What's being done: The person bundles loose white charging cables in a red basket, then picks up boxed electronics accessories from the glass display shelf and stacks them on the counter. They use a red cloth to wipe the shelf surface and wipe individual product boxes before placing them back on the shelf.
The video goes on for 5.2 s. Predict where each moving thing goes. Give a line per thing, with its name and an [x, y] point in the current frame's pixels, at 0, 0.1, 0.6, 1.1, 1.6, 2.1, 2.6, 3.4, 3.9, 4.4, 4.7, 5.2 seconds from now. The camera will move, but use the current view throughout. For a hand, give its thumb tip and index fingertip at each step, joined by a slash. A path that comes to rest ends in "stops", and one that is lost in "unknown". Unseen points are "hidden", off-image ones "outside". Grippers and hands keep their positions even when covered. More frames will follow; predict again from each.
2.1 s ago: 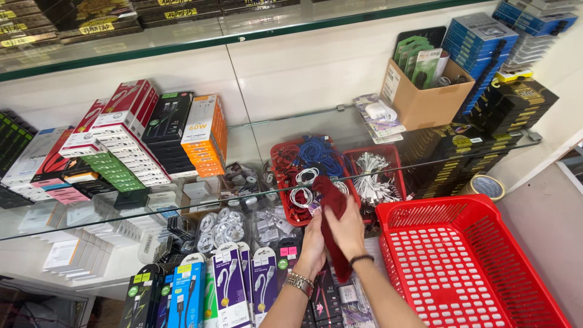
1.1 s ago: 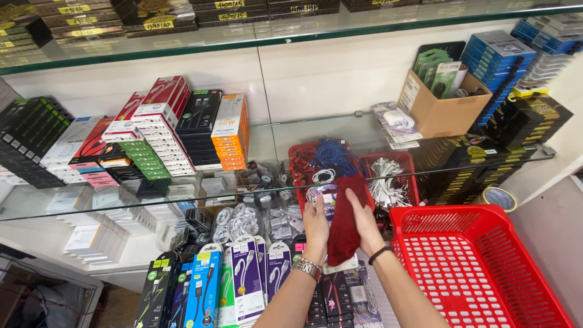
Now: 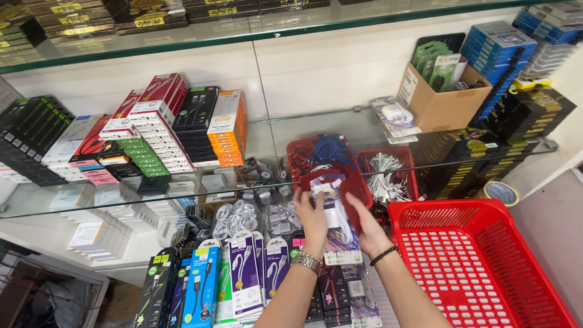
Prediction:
dark red cloth: [351, 193] [343, 235] [363, 254] [363, 254] [363, 254] [363, 254] [369, 280] [396, 272] [340, 243] [329, 233] [335, 230] [342, 226]
purple-white charger blister pack: [335, 219] [324, 212] [340, 200] [397, 101] [394, 113] [411, 110] stops
purple-white charger blister pack: [360, 293] [360, 293] [360, 293] [360, 293] [360, 293] [360, 293] [360, 293] [383, 272] [328, 206] [315, 205] [319, 194] [321, 205]
left hand: [319, 193]/[316, 196] [307, 191]/[303, 194] [313, 186]/[310, 188] [364, 146]/[363, 145] [361, 129]/[371, 132] [351, 182]/[356, 186] [356, 248]/[356, 251] [354, 256]/[353, 248] [331, 219]/[350, 225] [324, 215]/[337, 216] [329, 212]/[335, 213] [321, 200]/[311, 195]
right hand: [351, 199]/[338, 198] [344, 218]/[334, 216] [361, 238]/[376, 215] [375, 146]/[390, 123] [369, 152]/[388, 138] [365, 207]/[370, 212] [360, 289]/[374, 268] [383, 262]/[401, 242] [338, 223]/[359, 208] [332, 201]/[349, 187] [336, 204]/[348, 186] [340, 196]/[324, 202]

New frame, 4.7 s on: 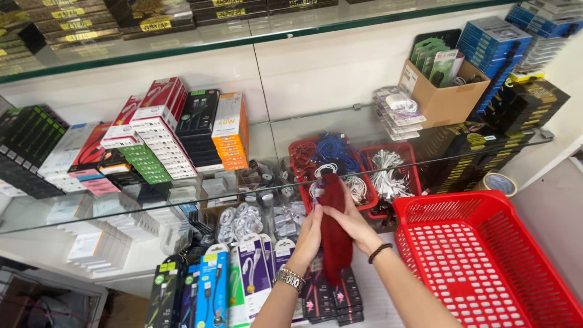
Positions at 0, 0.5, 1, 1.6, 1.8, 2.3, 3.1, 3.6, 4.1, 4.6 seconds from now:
dark red cloth: [334, 228] [340, 224] [345, 258] [354, 246] [372, 265] [372, 265] [372, 265] [372, 265] [372, 265] [350, 257]
purple-white charger blister pack: [317, 193] [313, 204] [301, 196] [308, 205] [331, 199] [387, 118] [401, 100] stops
black and pink cable box: [346, 290] [346, 290] [346, 290] [346, 290] [346, 290] hidden hidden [331, 278] [340, 256] [320, 243]
left hand: [327, 211]/[332, 212] [318, 199]/[308, 194] [293, 184]/[285, 182] [292, 195]/[287, 193] [319, 191]/[311, 181] [361, 145]/[356, 134] [341, 172]/[344, 168] [300, 238]/[303, 236] [330, 244]/[331, 238] [297, 221]/[317, 219]
right hand: [333, 203]/[344, 184] [336, 194]/[321, 201] [330, 220]/[328, 213] [339, 263]/[341, 239] [350, 237]/[353, 222] [384, 138]/[394, 121] [374, 174]/[374, 175] [322, 277]/[340, 259] [354, 246]/[353, 239] [349, 253]/[356, 231]

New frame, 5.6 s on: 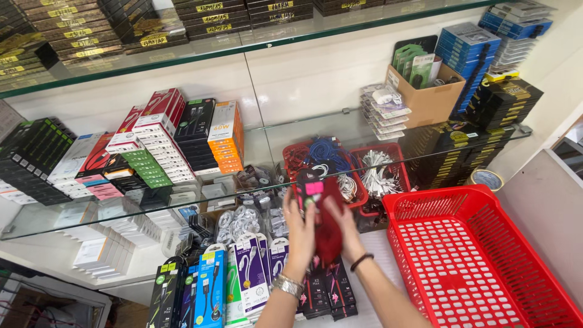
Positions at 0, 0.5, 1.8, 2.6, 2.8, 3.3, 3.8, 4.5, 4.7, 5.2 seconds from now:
dark red cloth: [329, 223] [322, 211] [367, 277] [367, 277] [367, 277] [369, 275] [334, 272] [327, 219] [355, 232] [345, 249]
black and pink cable box: [311, 210] [297, 198] [352, 144] [360, 128] stops
black and pink cable box: [315, 287] [315, 287] [315, 287] [315, 287] [315, 287] [311, 272] [321, 264] [316, 233] [319, 246] [289, 220]
left hand: [310, 204]/[304, 193] [287, 204]/[300, 196] [332, 169]/[318, 163] [306, 198]/[307, 193] [291, 231]/[290, 230] [317, 263]/[286, 237] [322, 242]/[319, 248] [326, 230]/[322, 225] [326, 227]/[327, 222] [275, 199]/[276, 195]
right hand: [330, 203]/[322, 201] [304, 219]/[305, 196] [340, 185]/[347, 159] [342, 178]/[344, 169] [340, 232]/[343, 229] [370, 273]/[373, 251] [327, 267]/[339, 243] [330, 224]/[331, 209] [351, 206]/[347, 196] [334, 239]/[338, 218]

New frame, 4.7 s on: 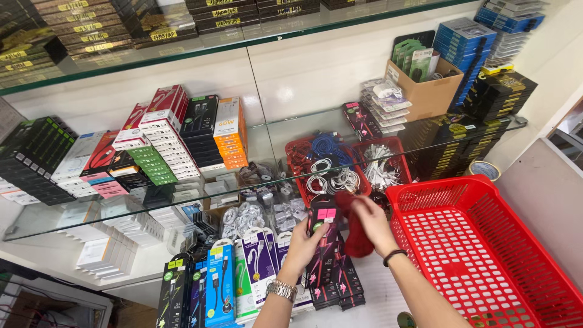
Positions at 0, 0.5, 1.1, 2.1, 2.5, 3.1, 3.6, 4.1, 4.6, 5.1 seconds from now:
dark red cloth: [355, 226] [346, 242] [348, 243] [372, 260] [372, 260] [372, 260] [372, 260] [349, 248] [357, 200] [336, 213]
black and pink cable box: [322, 239] [290, 215] [318, 217] [353, 131] [360, 119] stops
black and pink cable box: [323, 290] [323, 290] [323, 290] hidden hidden [314, 282] [330, 256] [317, 240] [329, 231] [321, 209]
left hand: [325, 223]/[326, 219] [274, 197]/[275, 193] [298, 197]/[301, 195] [340, 182]/[337, 178] [323, 186]/[324, 182] [263, 232]/[270, 233] [318, 244]/[315, 240] [301, 226]/[311, 222] [330, 230]/[324, 222] [321, 215]/[309, 198]
right hand: [350, 201]/[346, 192] [334, 235]/[337, 214] [340, 234]/[342, 218] [343, 169]/[348, 151] [341, 169]/[346, 148] [304, 267]/[318, 242] [347, 242]/[347, 234] [351, 259]/[355, 232] [358, 194]/[357, 188] [337, 210]/[337, 198]

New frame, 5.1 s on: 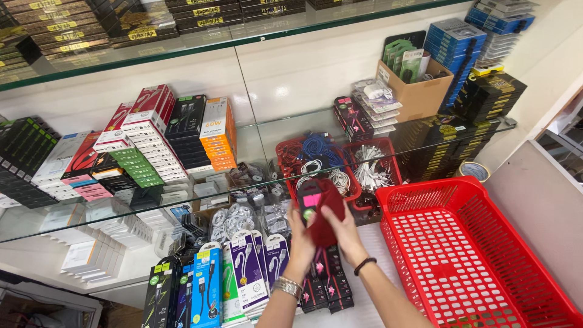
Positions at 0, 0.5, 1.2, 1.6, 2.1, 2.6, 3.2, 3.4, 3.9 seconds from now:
dark red cloth: [326, 214] [310, 210] [354, 265] [350, 263] [350, 263] [350, 263] [350, 263] [350, 263] [340, 232]
black and pink cable box: [312, 210] [303, 215] [291, 202] [331, 173] [344, 130] [343, 118] stops
purple and white cable box: [249, 271] [249, 271] [249, 271] [249, 271] [249, 271] [249, 271] [249, 271] [234, 271] [258, 244]
left hand: [313, 215]/[301, 198] [293, 205]/[295, 198] [263, 193]/[276, 187] [306, 170]/[306, 165] [333, 172]/[327, 158] [296, 195]/[301, 190] [245, 247]/[234, 242] [263, 262]/[227, 254] [267, 231]/[266, 224]
right hand: [329, 210]/[330, 198] [310, 221]/[313, 198] [343, 263]/[352, 244] [344, 201]/[346, 182] [344, 176]/[349, 153] [319, 186]/[322, 169] [275, 277]/[291, 249] [317, 248]/[325, 229] [350, 241]/[352, 219]

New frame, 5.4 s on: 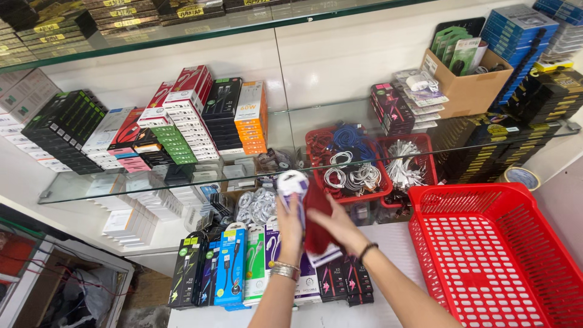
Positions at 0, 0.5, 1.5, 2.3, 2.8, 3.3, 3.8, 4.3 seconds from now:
dark red cloth: [318, 219] [331, 268] [331, 268] [301, 246] [330, 208] [327, 250] [321, 250] [340, 257]
purple and white cable box: [301, 217] [326, 195] [370, 118] stops
purple and white cable box: [275, 251] [275, 251] [275, 251] [283, 234] [304, 251] [300, 221] [292, 214] [309, 212]
left hand: [292, 193]/[284, 186] [307, 176]/[299, 176] [272, 211]/[273, 209] [288, 220]/[292, 216] [324, 223]/[313, 205] [293, 187]/[290, 182] [279, 189]/[284, 183] [281, 186]/[286, 190]
right hand: [312, 212]/[319, 195] [346, 218]/[343, 201] [327, 197]/[330, 180] [308, 241]/[323, 208] [333, 194]/[329, 185] [325, 230]/[326, 218] [319, 248]/[315, 217] [327, 244]/[329, 226]

